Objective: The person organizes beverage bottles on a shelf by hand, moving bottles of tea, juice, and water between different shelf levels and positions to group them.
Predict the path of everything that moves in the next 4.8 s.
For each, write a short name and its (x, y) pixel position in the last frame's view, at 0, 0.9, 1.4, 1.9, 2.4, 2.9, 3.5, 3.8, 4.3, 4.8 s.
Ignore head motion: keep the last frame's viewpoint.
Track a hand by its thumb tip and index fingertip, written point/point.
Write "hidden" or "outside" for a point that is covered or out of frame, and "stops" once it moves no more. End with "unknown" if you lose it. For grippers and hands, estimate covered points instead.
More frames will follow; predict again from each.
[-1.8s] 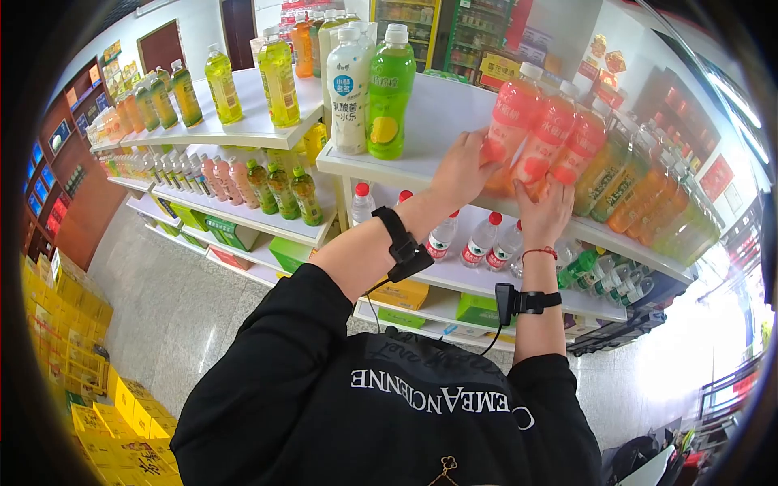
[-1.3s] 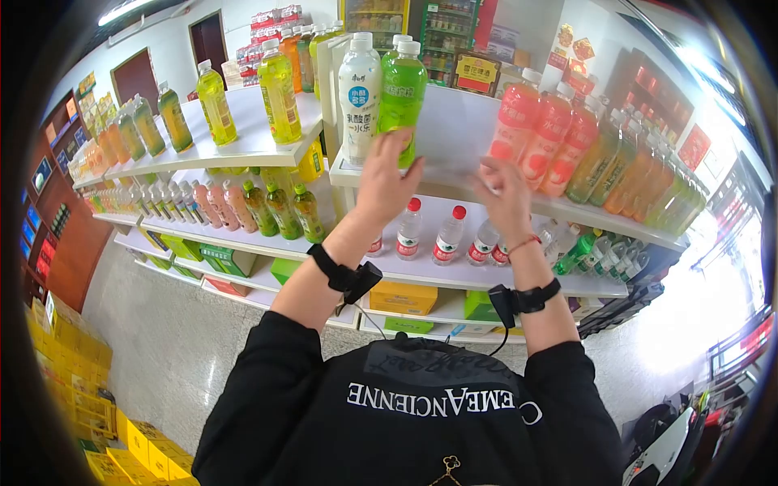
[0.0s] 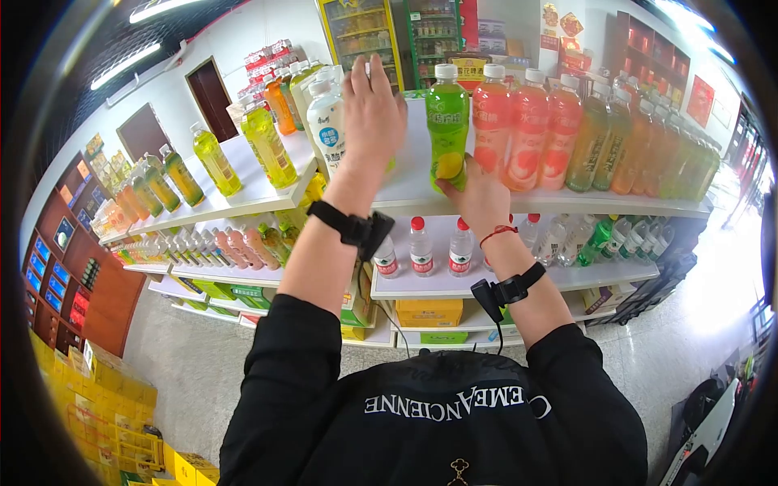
green lemon drink bottle: (358, 127) (422, 127) (420, 130) (410, 131) stops
white yogurt drink bottle: (327, 131) (327, 131) (327, 131) (327, 131) (327, 131) (327, 131) (354, 141) (364, 138) stops
white yogurt drink bottle: hidden hidden (339, 111) (339, 111) (339, 111) (339, 111) (339, 111) (339, 111) (337, 122) (323, 138)
left hand: (402, 95)/(375, 55) (401, 72)/(389, 61) (412, 107)/(383, 92) (425, 159)/(395, 141) (418, 168)/(389, 143) (324, 166)/(317, 154) (361, 182)/(347, 161) (370, 181)/(354, 159) (354, 147)/(330, 136) (344, 167)/(326, 155)
right hand: (441, 181)/(466, 161) (448, 183)/(470, 161) (448, 184)/(470, 157) (451, 183)/(469, 160) (451, 183)/(471, 158) (407, 217)/(409, 197) (394, 197)/(388, 188) (401, 200)/(398, 194) stops

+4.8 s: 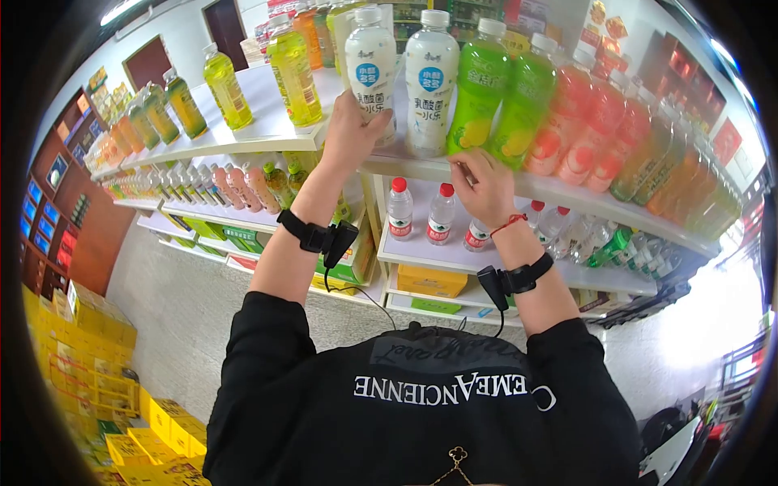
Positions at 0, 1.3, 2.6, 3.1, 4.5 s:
left hand: (389, 114)/(367, 96) (408, 137)/(360, 92) (547, 325)/(548, 307) (593, 319)/(592, 307) (682, 327)/(681, 322)
right hand: (458, 167)/(456, 163) (452, 178)/(448, 163) (553, 470)/(551, 471) (605, 453)/(602, 454) (685, 395)/(683, 396)

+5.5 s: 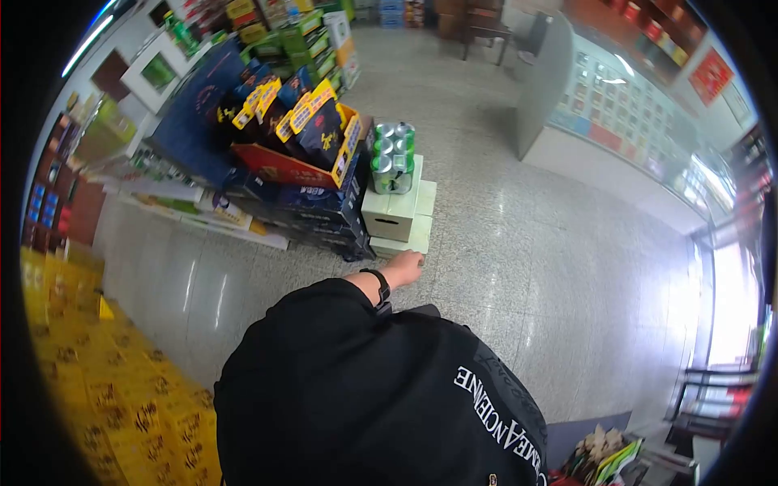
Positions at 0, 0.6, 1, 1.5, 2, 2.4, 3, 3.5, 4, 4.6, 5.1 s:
left hand: (418, 269)/(420, 262) (408, 247)/(403, 243) (460, 173)/(455, 169) (474, 138)/(467, 136) (441, 147)/(434, 150) (418, 91)/(413, 94) (376, 77)/(371, 82) (335, 75)/(326, 84) (259, 55)/(246, 59) (204, 75)/(194, 78) (198, 87)/(196, 90)
right hand: (529, 388)/(525, 388) (562, 267)/(559, 267) (583, 232)/(581, 234) (587, 187)/(587, 187) (522, 103)/(522, 106) (501, 80)/(502, 82) (431, 50)/(434, 51) (345, 49)/(346, 53) (295, 52)/(294, 57) (212, 71)/(208, 76) (192, 91)/(185, 99)

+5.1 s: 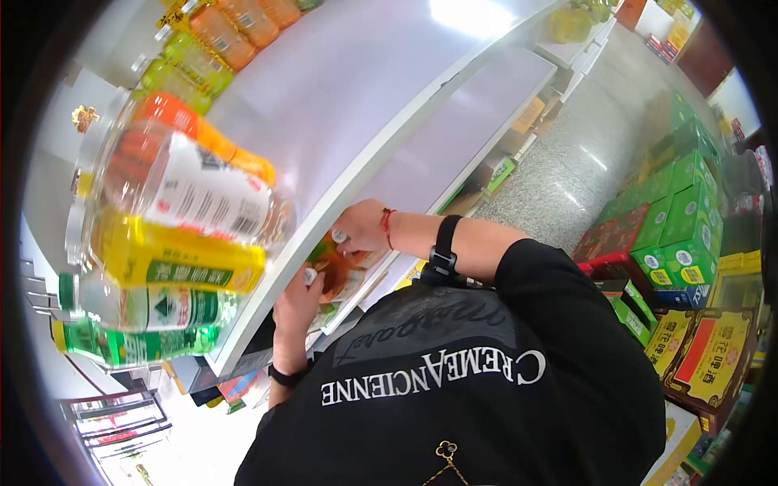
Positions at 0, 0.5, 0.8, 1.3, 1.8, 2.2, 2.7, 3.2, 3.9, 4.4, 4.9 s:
large amber tea bottle: (354, 253) (438, 166) (507, 84) (528, 59) (529, 55) (530, 51) (532, 43) stops
large amber tea bottle: (328, 275) (382, 219) (463, 130) (510, 65) (538, 40) (508, 62) stops
large amber tea bottle: (336, 216) (336, 216) (336, 216) (336, 216) (336, 216) (336, 216) (336, 216) (343, 223) (461, 104) (486, 79) (483, 82)
large bright green drink bottle: (314, 254) (314, 254) (314, 254) (314, 254) (314, 254) (314, 254) (314, 254) (318, 261) (409, 164) (455, 114) (457, 113)
left hand: (319, 275)/(307, 268) (384, 198)/(371, 198) (470, 99)/(456, 100) (526, 33)/(519, 35) (532, 21)/(528, 24) (474, 98)/(460, 93) (302, 268)/(286, 270) (281, 244)/(274, 243) (402, 138)/(383, 144) (450, 81)/(432, 82) (453, 81)/(435, 83)
right hand: (344, 247)/(330, 227) (459, 129)/(454, 122) (518, 58)/(514, 52) (529, 25)/(526, 19) (536, 31)/(533, 27) (528, 33)/(524, 27) (394, 179)/(381, 172) (323, 204)/(313, 199) (458, 74)/(451, 73) (486, 47)/(480, 48) (486, 53)/(480, 51)

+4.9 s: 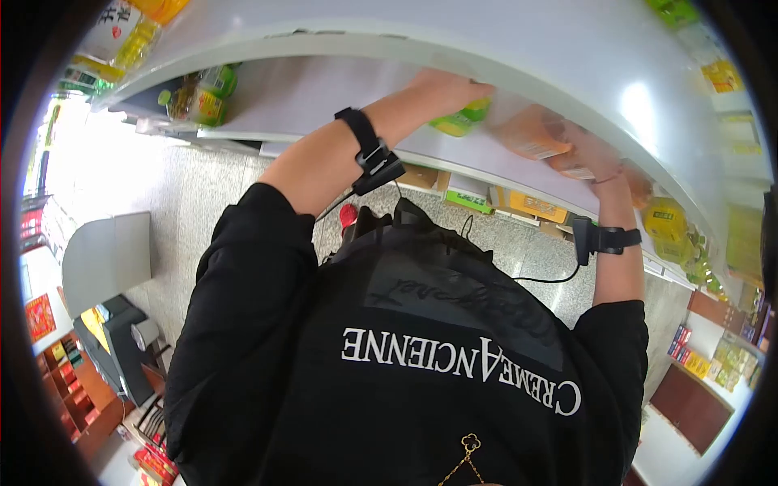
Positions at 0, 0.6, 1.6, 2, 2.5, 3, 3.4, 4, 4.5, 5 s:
large green tea bottle: (197, 104) (197, 104) (208, 108) (214, 103) (353, 89) (370, 84) (361, 83) (377, 88) (378, 90) (364, 85)
large green tea bottle: (216, 80) (216, 80) hidden hidden (230, 85) (274, 86) stops
large green tea bottle: hidden hidden hidden hidden hidden (204, 69) (204, 69) hidden hidden (202, 97)
left hand: (490, 85)/(481, 68) (352, 85)/(347, 69) (159, 83)/(162, 76) (181, 63)/(185, 55) (211, 64)/(208, 58) (255, 63)/(248, 56) (241, 63)/(235, 61) (173, 62)/(176, 52) (189, 57)/(193, 47) (187, 79)/(186, 73)
right hand: (566, 119)/(567, 111) (571, 119)/(575, 110) (170, 112)/(174, 89) (189, 103)/(196, 87) (324, 72)/(338, 49) (352, 65)/(361, 44) (340, 66)/(351, 41) (379, 64)/(386, 50) (387, 67)/(394, 56) (353, 66)/(371, 50)

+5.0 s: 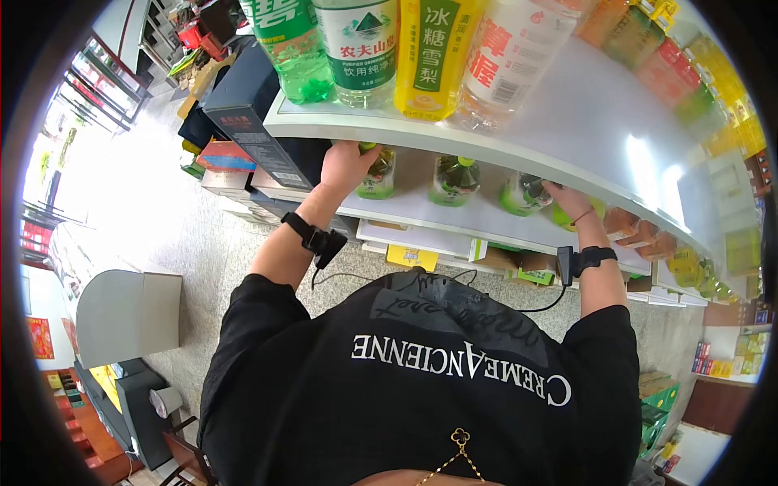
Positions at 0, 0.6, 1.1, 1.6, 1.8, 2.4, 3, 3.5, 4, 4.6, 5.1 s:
clear water bottle with white and red label: (513, 55) (513, 55) (509, 25) (672, 129) (716, 179) (740, 221) (741, 222) (740, 220) (740, 219) (740, 220) (741, 227)
orange juice bottle: (511, 86) (511, 86) (511, 86) (511, 86) (511, 86) (482, 14) (598, 68) (713, 174) (726, 198) (732, 207) (730, 212)
left hand: (378, 147)/(365, 138) (370, 151)/(355, 138) (361, 159)/(345, 144) (499, 184)/(505, 138) (568, 143)/(552, 78) (499, 65)/(444, 42) (593, 109)/(570, 81) (706, 217)/(704, 194) (719, 235)/(715, 207) (723, 242)/(719, 214) (679, 193)/(696, 163)
right hand: (542, 183)/(548, 171) (552, 222)/(552, 204) (480, 103)/(523, 74) (657, 171)/(665, 144) (700, 206)/(706, 188) (728, 234)/(731, 230) (730, 233)/(735, 233) (727, 231)/(734, 231) (727, 231)/(734, 232) (725, 230)/(731, 229) (735, 245)/(737, 243)

